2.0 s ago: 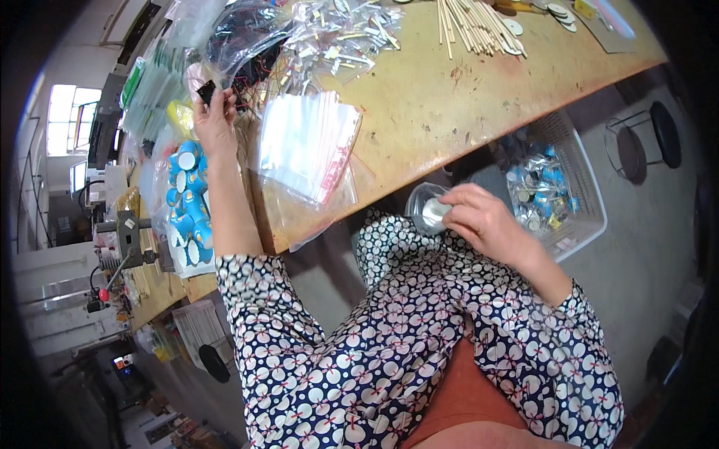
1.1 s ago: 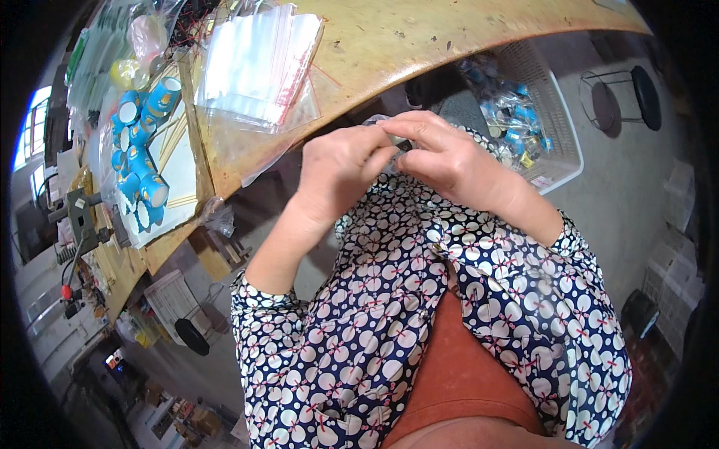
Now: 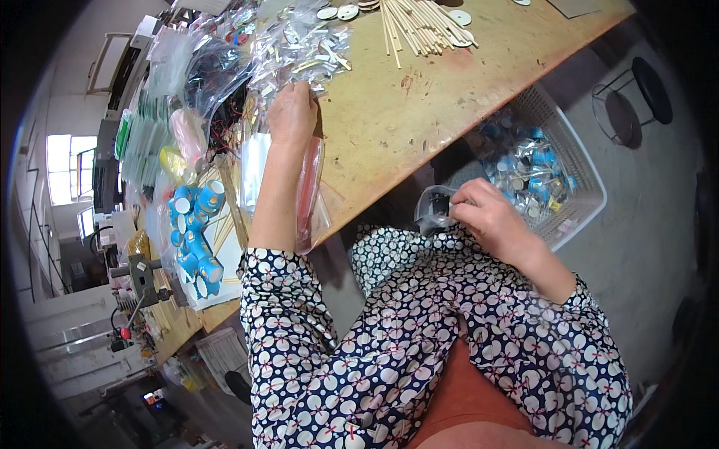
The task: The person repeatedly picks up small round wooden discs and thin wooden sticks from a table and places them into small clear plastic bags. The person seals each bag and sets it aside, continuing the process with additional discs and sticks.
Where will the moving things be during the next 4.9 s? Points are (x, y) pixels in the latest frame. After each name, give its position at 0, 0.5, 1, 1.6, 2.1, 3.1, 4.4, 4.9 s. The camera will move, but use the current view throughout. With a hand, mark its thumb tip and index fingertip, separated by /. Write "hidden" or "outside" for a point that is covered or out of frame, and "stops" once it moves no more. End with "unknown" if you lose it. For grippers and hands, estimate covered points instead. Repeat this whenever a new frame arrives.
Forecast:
clear zip bag: (435, 210) (415, 193) (426, 205) (450, 200) (465, 171) (466, 174) (444, 191) (474, 174)
black battery holder with wires: (439, 208) (413, 189) hidden hidden hidden hidden hidden hidden
small clear packet of parts: (294, 90) (356, 153) (417, 195) hidden hidden hidden hidden hidden
round wooden disc: hidden hidden hidden (345, 14) (429, 103) hidden hidden hidden
thin wooden stick: hidden hidden hidden hidden hidden (377, 42) (443, 184) hidden
left hand: (311, 101)/(305, 89) (336, 164)/(334, 157) (419, 221)/(415, 206) (347, 21)/(342, 8) (403, 94)/(405, 91) (371, 56)/(368, 62) (418, 194)/(412, 186) (422, 38)/(431, 20)
right hand: (464, 222)/(458, 215) (443, 210)/(442, 200) (437, 217)/(436, 205) (472, 219)/(473, 212) (486, 197)/(489, 187) (485, 192)/(486, 183) (469, 193)/(472, 182) (492, 195)/(497, 187)

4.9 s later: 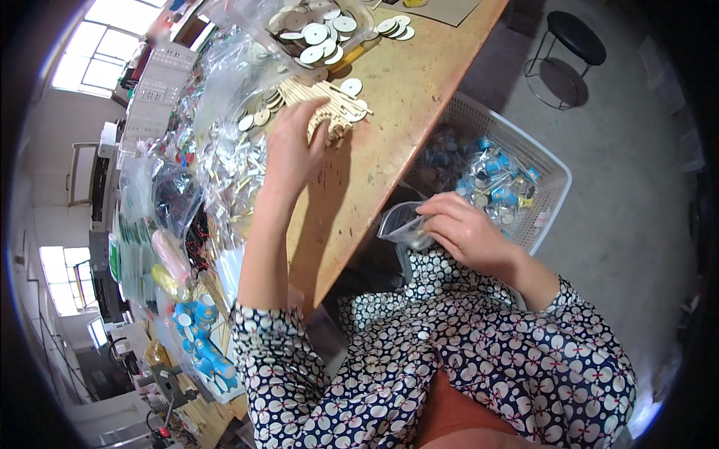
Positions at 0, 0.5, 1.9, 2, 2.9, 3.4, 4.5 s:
clear zip bag: (406, 227) (410, 222) (397, 211) (397, 211) (358, 280) (367, 271) (426, 205)
round wooden disc: (315, 34) (306, 42) (368, 104) (374, 121) (337, 313) hidden hidden
left hand: (322, 123)/(322, 103) (312, 71)/(320, 50) (358, 97)/(357, 87) (364, 115)/(363, 100) (311, 278)/(344, 267) (360, 269)/(353, 270) (225, 285)/(227, 283)
right hand: (428, 238)/(431, 229) (433, 234)/(437, 229) (425, 228)/(424, 219) (424, 227)/(422, 218) (370, 243)/(363, 239) (364, 258)/(359, 257) (433, 190)/(426, 188)

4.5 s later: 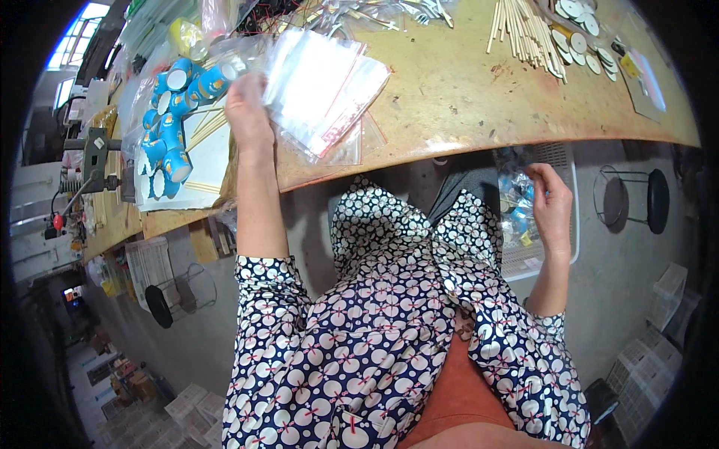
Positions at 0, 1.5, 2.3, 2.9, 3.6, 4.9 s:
clear zip bag: (249, 65) (390, 142) (400, 136) (388, 142) (375, 241) (377, 197)
left hand: (255, 76)/(259, 76) (364, 132)/(357, 136) (414, 171)/(409, 166) (410, 194)/(407, 193) (196, 157)/(179, 149) (366, 234)/(378, 232)
right hand: (534, 176)/(530, 168) (402, 163)/(396, 172) (415, 152)/(422, 172) (427, 147)/(426, 181) (423, 239)/(405, 234) (386, 238)/(367, 210)

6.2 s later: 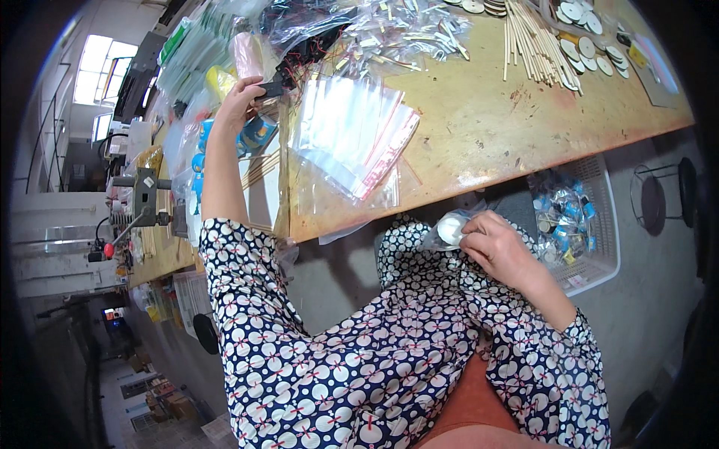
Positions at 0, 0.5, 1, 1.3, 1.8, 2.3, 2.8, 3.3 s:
clear zip bag: (452, 229) (450, 228) (442, 219) (450, 214) (467, 229) (475, 226) (468, 215) (471, 212)
black battery holder with wires: (270, 90) (248, 108) (436, 220) (452, 223) (474, 227) (482, 229) (468, 223) (473, 211)
small clear packet of parts: hidden hidden hidden hidden hidden (407, 19) (406, 86) (387, 70)
left hand: (259, 86)/(258, 79) (238, 117)/(232, 103) (414, 231)/(425, 209) (426, 236)/(430, 231) (435, 195)/(446, 189) (389, 32)/(383, 32) (375, 63)/(381, 63) (351, 56)/(368, 48)
right hand: (464, 250)/(468, 245) (468, 250)/(470, 244) (460, 242)/(462, 233) (453, 257)/(459, 251) (487, 239)/(488, 232) (492, 244)/(495, 240) (489, 229)/(492, 222) (491, 224)/(493, 216)

